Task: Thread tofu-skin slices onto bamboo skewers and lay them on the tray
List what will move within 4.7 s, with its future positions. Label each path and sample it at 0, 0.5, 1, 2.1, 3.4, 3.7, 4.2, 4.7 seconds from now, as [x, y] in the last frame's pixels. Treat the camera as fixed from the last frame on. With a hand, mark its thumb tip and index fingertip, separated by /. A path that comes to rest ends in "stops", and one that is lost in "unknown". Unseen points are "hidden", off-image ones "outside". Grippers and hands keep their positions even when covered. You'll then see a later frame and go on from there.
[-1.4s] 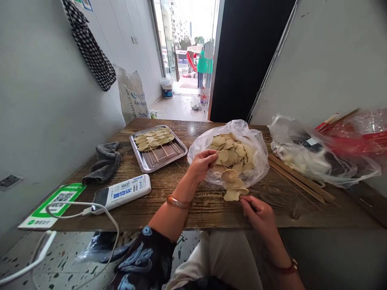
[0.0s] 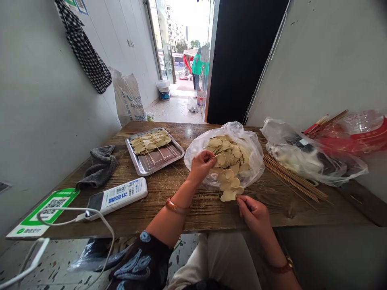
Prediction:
bamboo skewer loaded with tofu-skin slices: [229, 185] [233, 183] [232, 181] [233, 173] [236, 159] [237, 160] [192, 138] [135, 146]
tofu-skin slice: [220, 159] [227, 164] [229, 162] [233, 159] [236, 147] [236, 146] [189, 126] hidden
left hand: [218, 160]/[214, 159] [226, 165]/[222, 164] [228, 166]/[229, 166] [222, 157]/[230, 164] [239, 192]/[236, 194] [241, 204]/[241, 204] [208, 170]/[204, 173] [151, 154]/[153, 157]
right hand: [238, 200]/[233, 202] [242, 198]/[236, 201] [240, 198]/[235, 199] [241, 194]/[236, 193] [238, 188]/[237, 185] [236, 191]/[236, 186] [235, 193]/[232, 186] [232, 193]/[230, 187]

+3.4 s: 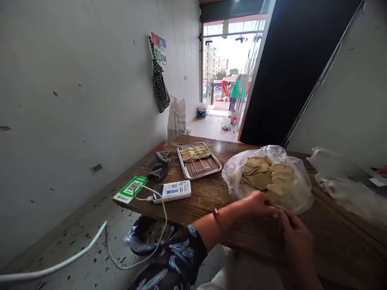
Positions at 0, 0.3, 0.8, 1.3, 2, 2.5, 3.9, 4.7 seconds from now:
bamboo skewer loaded with tofu-skin slices: [279, 180] [280, 181] [236, 152] [186, 152] [188, 152] [189, 151] [189, 151] hidden
tofu-skin slice: [279, 168] [279, 167] [236, 142] hidden hidden hidden hidden hidden
bamboo skewer: hidden hidden hidden hidden hidden hidden [361, 193] [274, 168]
left hand: [280, 215]/[276, 216] [283, 227]/[282, 228] [250, 183]/[245, 186] [198, 161]/[198, 163] unknown
right hand: [279, 211]/[277, 209] [277, 213]/[276, 209] [276, 213]/[272, 207] [273, 213]/[270, 207] [273, 212]/[268, 207] [285, 206]/[276, 201] [370, 208]/[364, 203] [274, 178]/[271, 177]

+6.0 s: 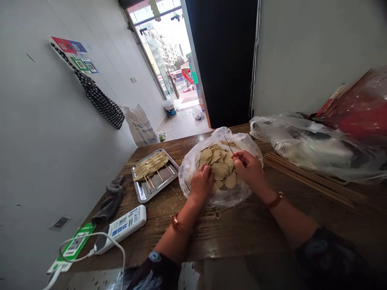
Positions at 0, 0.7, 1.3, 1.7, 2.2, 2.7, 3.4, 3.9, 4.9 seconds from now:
bamboo skewer: [230, 147] [225, 152] [222, 159] [211, 172] [209, 175] [209, 176] stops
oblong tofu-skin slice: [216, 170] [207, 172] [206, 178] [207, 179] [205, 180] [206, 180] [208, 187] [207, 188] [208, 193]
left hand: [211, 175]/[212, 171] [199, 176]/[201, 177] [199, 180]/[201, 179] [199, 185]/[201, 183] [199, 184]/[199, 183] [199, 187]/[200, 186] [204, 188]/[209, 183] [203, 185]/[207, 181] [206, 182]/[208, 183]
right hand: [235, 160]/[232, 159] [231, 164]/[229, 164] [228, 169]/[225, 169] [218, 180]/[214, 177] [216, 183]/[213, 182] [217, 183]/[213, 182] [213, 185]/[210, 182] [212, 184]/[212, 185] [212, 180]/[211, 179]

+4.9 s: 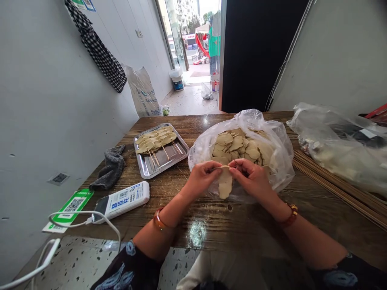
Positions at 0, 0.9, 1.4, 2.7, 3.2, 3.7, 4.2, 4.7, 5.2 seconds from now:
bamboo skewer: [227, 167] [217, 171] [217, 170] [216, 173] [216, 173] [219, 172] [219, 172] [225, 172] [221, 172]
round tofu-skin slice: hidden [206, 156] [209, 158] [207, 161] [209, 162] [213, 161] [213, 161] [222, 165] [214, 162]
left hand: [225, 170]/[225, 170] [207, 160]/[206, 155] [209, 162]/[209, 161] [206, 160]/[204, 159] [209, 161]/[206, 160] [213, 164]/[210, 161] [212, 163]/[208, 161] [221, 168]/[219, 166] [216, 163]/[215, 170]
right hand: [231, 169]/[229, 167] [226, 182]/[216, 173] [226, 181]/[217, 174] [226, 182]/[216, 177] [226, 181]/[218, 177] [226, 179]/[220, 179] [226, 179]/[222, 183] [227, 176]/[225, 182] [227, 177]/[222, 178]

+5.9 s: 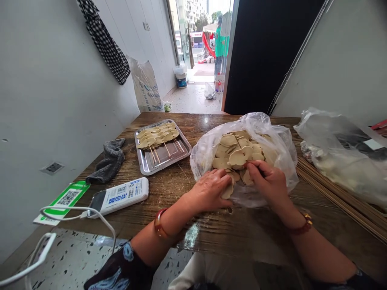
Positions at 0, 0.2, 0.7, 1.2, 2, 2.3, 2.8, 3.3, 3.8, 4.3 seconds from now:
bamboo skewer: [241, 153] [239, 152] [237, 155] [233, 159] [219, 169] stops
oblong tofu-skin slice: [237, 160] [235, 160] [233, 162] [230, 165] [221, 179] stops
round tofu-skin slice: [245, 153] [243, 154] [241, 156] [239, 160] [227, 171] stops
round tofu-skin slice: [228, 188] [227, 181] [219, 173] [218, 176] [200, 156] [203, 157] [204, 155] [204, 155] [206, 155] [205, 159]
left hand: [233, 205]/[230, 188] [230, 194]/[230, 189] [220, 164]/[219, 169] [216, 175]/[219, 174] [201, 156]/[200, 149] [201, 157]/[199, 150] [202, 157]/[200, 151] [205, 157]/[203, 152] [208, 160]/[207, 154] [206, 158]/[203, 151]
right hand: [248, 166]/[242, 167] [246, 167]/[241, 169] [244, 170]/[239, 172] [242, 172]/[237, 175] [233, 183]/[229, 185] [232, 184]/[229, 187] [231, 184]/[227, 186] stops

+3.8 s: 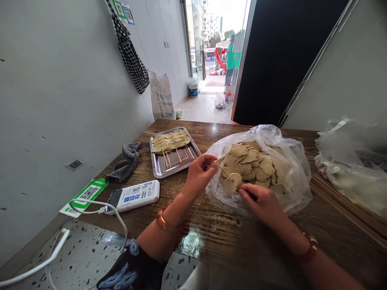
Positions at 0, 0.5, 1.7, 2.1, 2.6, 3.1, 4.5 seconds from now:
oblong tofu-skin slice: [229, 186] [229, 187] [229, 186] [229, 187] [228, 185] [231, 182] [223, 176]
round tofu-skin slice: [235, 180] [235, 179] [235, 179] [235, 179] [234, 178] [236, 176] [229, 170]
round tofu-skin slice: [218, 163] [216, 166] [222, 167] [221, 166] [221, 166] [228, 169] [219, 163]
left hand: [219, 167]/[218, 162] [217, 165]/[214, 159] [220, 165]/[217, 160] [217, 168]/[218, 158] [215, 169]/[218, 156] [224, 172]/[224, 158] [225, 167]/[228, 164]

